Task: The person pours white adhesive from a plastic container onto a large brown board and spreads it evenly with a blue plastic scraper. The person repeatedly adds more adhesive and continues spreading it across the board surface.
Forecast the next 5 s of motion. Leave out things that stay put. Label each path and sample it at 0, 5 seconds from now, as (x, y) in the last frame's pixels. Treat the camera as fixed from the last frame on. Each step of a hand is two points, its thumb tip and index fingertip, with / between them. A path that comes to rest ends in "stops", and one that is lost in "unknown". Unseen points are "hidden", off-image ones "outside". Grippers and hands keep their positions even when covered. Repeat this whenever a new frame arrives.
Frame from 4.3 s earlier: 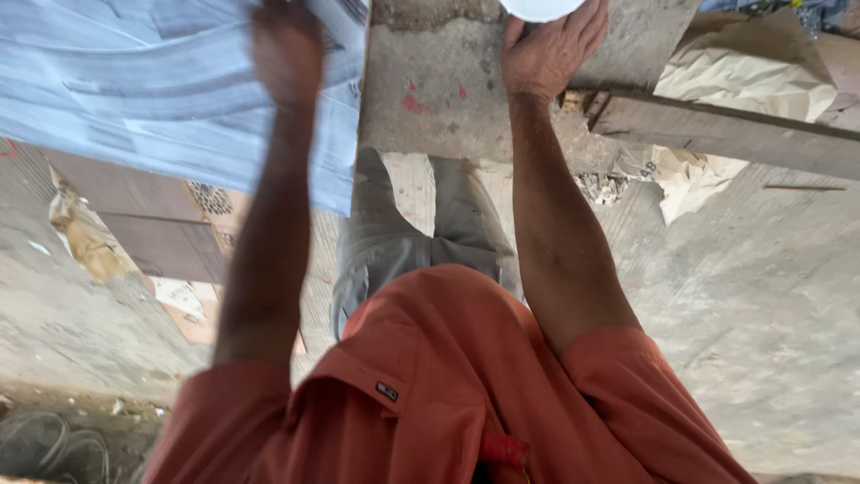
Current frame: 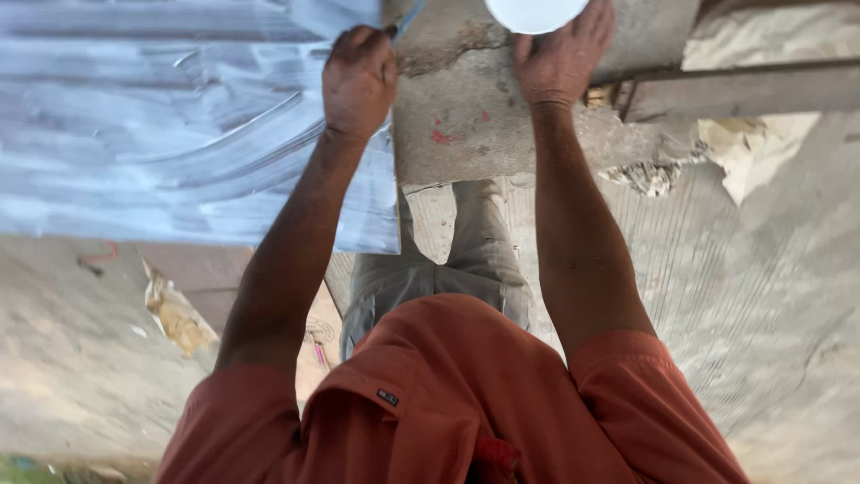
blue plastic scraper: (407, 19) (325, 81)
white plastic adhesive container: (535, 12) outside
left hand: (369, 46)/(369, 30) (323, 82)/(317, 86)
right hand: (528, 20)/outside (510, 130)/(528, 87)

